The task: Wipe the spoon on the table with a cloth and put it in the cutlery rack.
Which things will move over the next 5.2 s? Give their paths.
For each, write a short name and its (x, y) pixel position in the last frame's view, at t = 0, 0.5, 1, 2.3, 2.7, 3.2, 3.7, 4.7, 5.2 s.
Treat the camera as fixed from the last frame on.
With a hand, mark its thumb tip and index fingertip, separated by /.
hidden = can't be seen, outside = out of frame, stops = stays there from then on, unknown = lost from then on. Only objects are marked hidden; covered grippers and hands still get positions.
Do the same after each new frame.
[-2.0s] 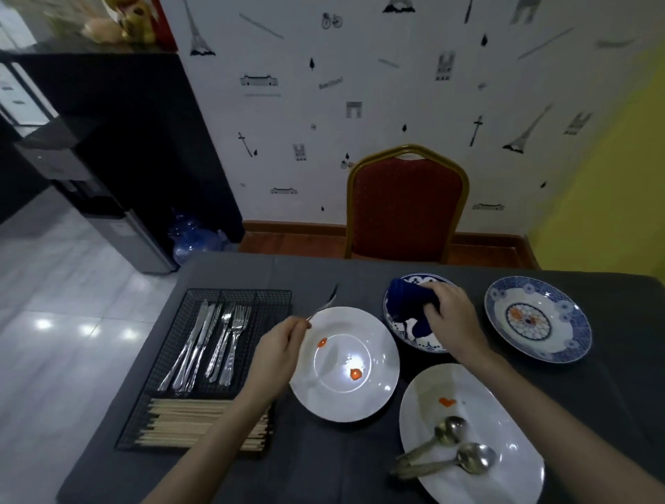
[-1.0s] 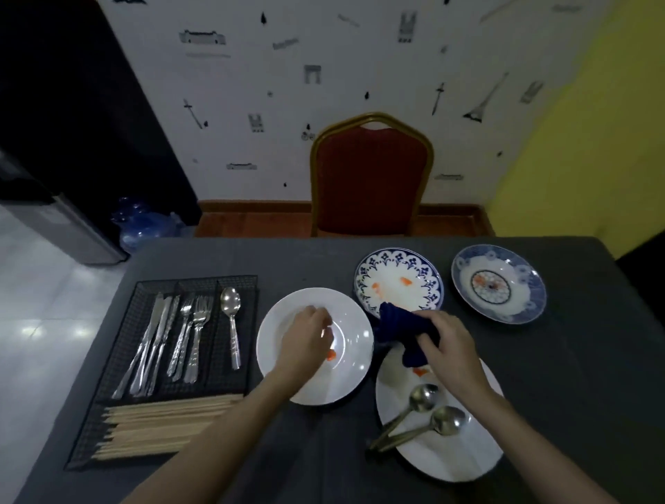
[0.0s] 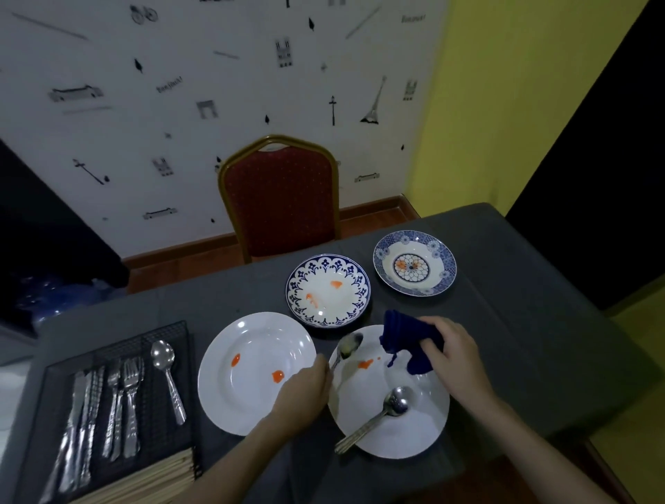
dark blue cloth: (408, 338) (303, 290) (255, 285) (279, 289) (303, 250) (276, 278) (275, 276) (281, 317) (278, 336)
metal spoon: (337, 361) hidden hidden (265, 321) (260, 301) (265, 308) (267, 307) (166, 378) (167, 376)
left hand: (331, 370)/(327, 375) (287, 322)/(299, 324) (242, 321)/(256, 322) (257, 334)/(269, 342) (241, 304)/(263, 326) (268, 310)/(276, 324) (260, 314)/(270, 324) (159, 392)/(167, 398) (165, 398)/(168, 401)
right hand: (424, 339)/(413, 321) (329, 312)/(311, 284) (279, 296)/(264, 281) (308, 296)/(295, 278) (322, 240)/(317, 231) (305, 282)/(290, 264) (305, 280)/(287, 259) (294, 311)/(284, 298) (292, 331)/(281, 319)

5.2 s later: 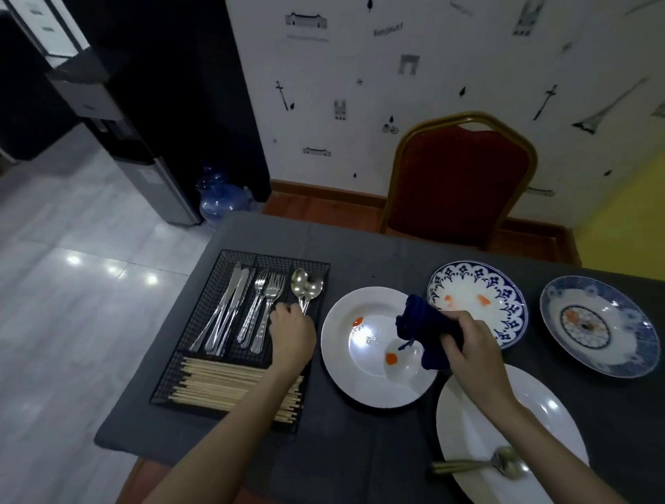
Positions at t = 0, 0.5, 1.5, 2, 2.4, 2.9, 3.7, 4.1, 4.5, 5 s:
dark blue cloth: (426, 328) (560, 385) (592, 410) (573, 407) (548, 361) (483, 325) (481, 297) (478, 289) (507, 283) (475, 290)
metal spoon: (484, 464) (484, 464) (486, 422) (474, 417) hidden hidden (473, 330) (468, 327) (462, 324) (470, 326)
metal spoon: (484, 467) (484, 467) (478, 420) (465, 422) (462, 411) stops
left hand: (299, 322)/(298, 325) (488, 372)/(481, 377) (480, 415)/(466, 413) (465, 405)/(453, 406) (495, 359)/(490, 370) (469, 346)/(483, 356) (450, 326)/(458, 336) (448, 319)/(456, 329) (427, 329)/(438, 345) (458, 320)/(470, 330)
right hand: (443, 332)/(437, 315) (583, 401)/(580, 376) (616, 425)/(614, 400) (597, 423)/(594, 397) (572, 382)/(570, 351) (504, 347)/(495, 319) (508, 312)/(506, 288) (500, 308)/(496, 284) (536, 293)/(534, 267) (503, 309)/(500, 281)

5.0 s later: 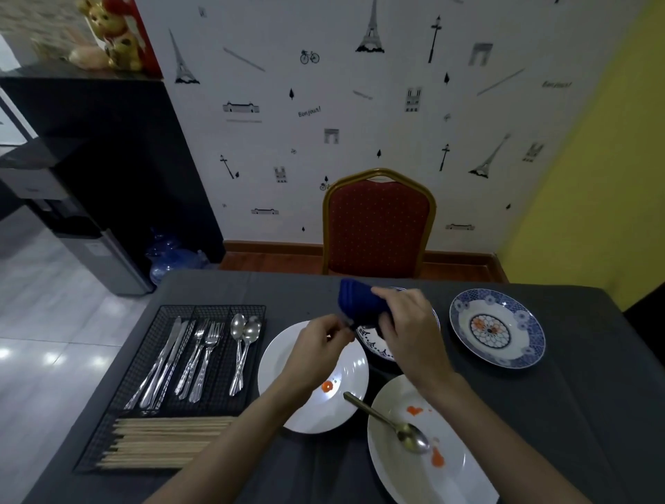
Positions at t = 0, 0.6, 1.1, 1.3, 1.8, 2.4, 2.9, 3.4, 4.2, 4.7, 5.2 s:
dark blue cloth: (361, 301) (353, 309) (355, 311) (357, 306) (396, 298) (355, 302) (300, 326) (301, 349) (443, 387) (463, 410) (395, 373)
metal spoon: (348, 327) (343, 327) (339, 327) (338, 327) (324, 305) (336, 325) (229, 353) (234, 344) (239, 351) stops
metal spoon: (389, 422) (389, 422) (389, 422) (389, 422) (389, 422) (389, 422) (389, 422) (389, 425) (391, 430) (393, 431) (375, 398)
left hand: (349, 328)/(358, 335) (344, 329)/(353, 332) (336, 327)/(344, 335) (330, 331)/(337, 340) (318, 316)/(322, 325) (328, 328)/(332, 336) (218, 363)/(224, 368) (228, 370)/(231, 365) (375, 409)/(379, 399) (372, 418)/(377, 406) (370, 385)/(380, 398)
right hand: (384, 314)/(376, 291) (376, 325)/(362, 302) (375, 327)/(367, 305) (377, 318)/(368, 297) (411, 300)/(409, 290) (373, 321)/(366, 299) (316, 323)/(308, 311) (318, 348)/(308, 334) (462, 396)/(455, 374) (480, 416)/(475, 393) (414, 386)/(406, 358)

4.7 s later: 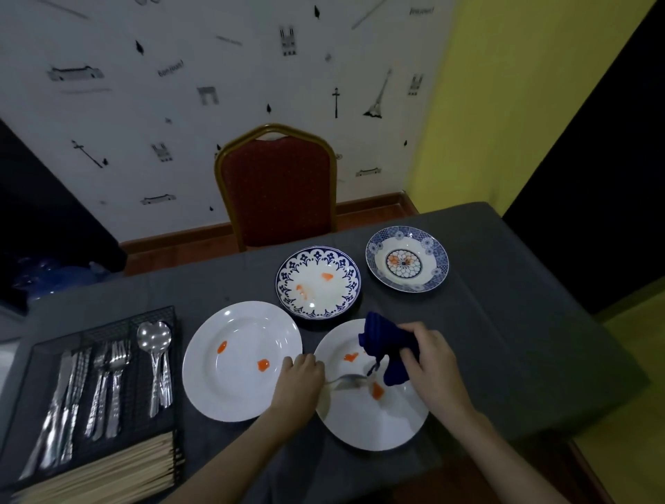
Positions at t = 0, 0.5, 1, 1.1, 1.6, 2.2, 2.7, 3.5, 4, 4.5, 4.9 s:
dark blue cloth: (387, 343) (317, 332) (270, 309) (273, 299) (263, 307) (294, 290) (284, 296) (300, 288) (296, 285) (279, 299) (257, 321)
metal spoon: (335, 381) (307, 360) (272, 332) (264, 326) (271, 325) (279, 323) (277, 322) (275, 320) (272, 308) (216, 326) (152, 360)
left hand: (312, 378)/(315, 365) (296, 352)/(310, 360) (255, 341)/(267, 344) (255, 338)/(265, 343) (251, 334)/(264, 333) (265, 334)/(277, 341) (268, 321)/(280, 321) (260, 329)/(268, 340) (257, 313)/(263, 324) (201, 345)/(208, 350) (141, 384)/(147, 375)
right hand: (402, 343)/(394, 324) (338, 338)/(325, 314) (290, 316)/(274, 291) (291, 305)/(277, 280) (284, 318)/(269, 292) (314, 293)/(303, 272) (307, 312)/(294, 286) (316, 291)/(305, 271) (318, 292)/(306, 267) (293, 298)/(286, 281) (272, 320)/(260, 302)

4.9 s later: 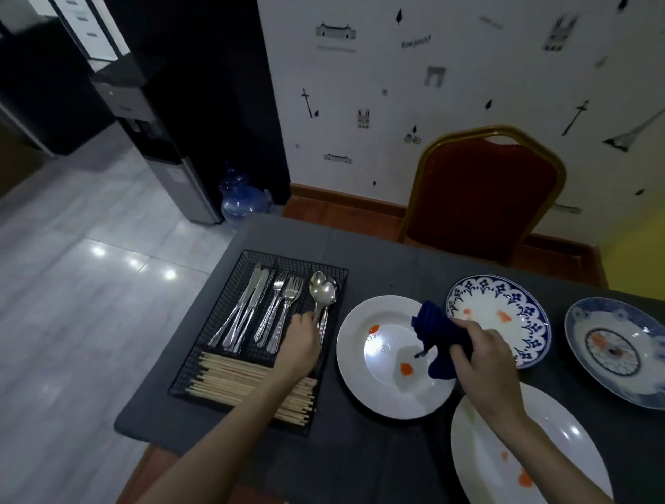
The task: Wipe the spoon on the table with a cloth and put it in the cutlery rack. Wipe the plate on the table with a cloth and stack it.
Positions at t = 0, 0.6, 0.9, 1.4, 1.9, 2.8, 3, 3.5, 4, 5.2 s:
dark blue cloth: (439, 337) (524, 411) (571, 449) (532, 491) (496, 423) (496, 425) (525, 429) (530, 498) (536, 442) (539, 460)
white plate: (530, 457) (530, 457) (530, 457) (531, 469) (525, 467) (527, 464) (525, 464) (531, 470) stops
left hand: (310, 328)/(313, 321) (416, 406)/(417, 413) (451, 440)/(443, 438) (449, 424)/(454, 431) (451, 424)/(454, 428) (452, 428)/(456, 430) (449, 426)/(454, 429) (453, 427)/(457, 433) (454, 430)/(455, 435) (460, 433)/(462, 430)
right hand: (456, 345)/(451, 320) (549, 431)/(547, 399) (601, 493)/(595, 453) outside/(523, 482) (511, 494)/(498, 441) (487, 478)/(493, 435) (525, 483)/(523, 441) outside/(517, 493) (530, 458)/(535, 426) (541, 494)/(535, 447)

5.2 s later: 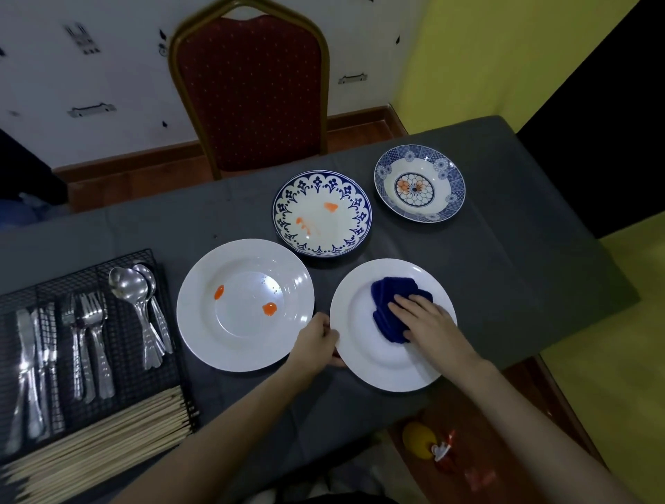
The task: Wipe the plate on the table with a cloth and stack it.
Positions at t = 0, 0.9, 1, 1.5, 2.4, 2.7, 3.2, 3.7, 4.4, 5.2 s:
dark blue cloth: (398, 307) (421, 278) (438, 276) (397, 304) (399, 303) (465, 271) (536, 299) (489, 258) (340, 314) (345, 341)
white plate: (393, 324) (422, 312) (418, 299) (412, 295) (417, 299) (464, 308) (529, 282) (527, 267) stops
white plate: (245, 304) (245, 304) (245, 304) (245, 304) (245, 304) (245, 304) (245, 304) (245, 304) (248, 305) (319, 379)
left hand: (336, 330)/(337, 326) (372, 299)/(380, 298) (372, 291)/(379, 291) (368, 304)/(372, 296) (370, 302)/(376, 289) (426, 285)/(437, 275) (497, 267)/(500, 261) (423, 269)/(428, 273) (237, 359)/(235, 353) (261, 410)/(265, 393)
right hand: (408, 329)/(391, 299) (441, 315)/(424, 286) (457, 313)/(439, 285) (415, 332)/(390, 304) (413, 336)/(393, 307) (477, 312)/(462, 278) (535, 340)/(534, 307) (502, 276)/(501, 252) (360, 323)/(346, 295) (359, 386)/(341, 354)

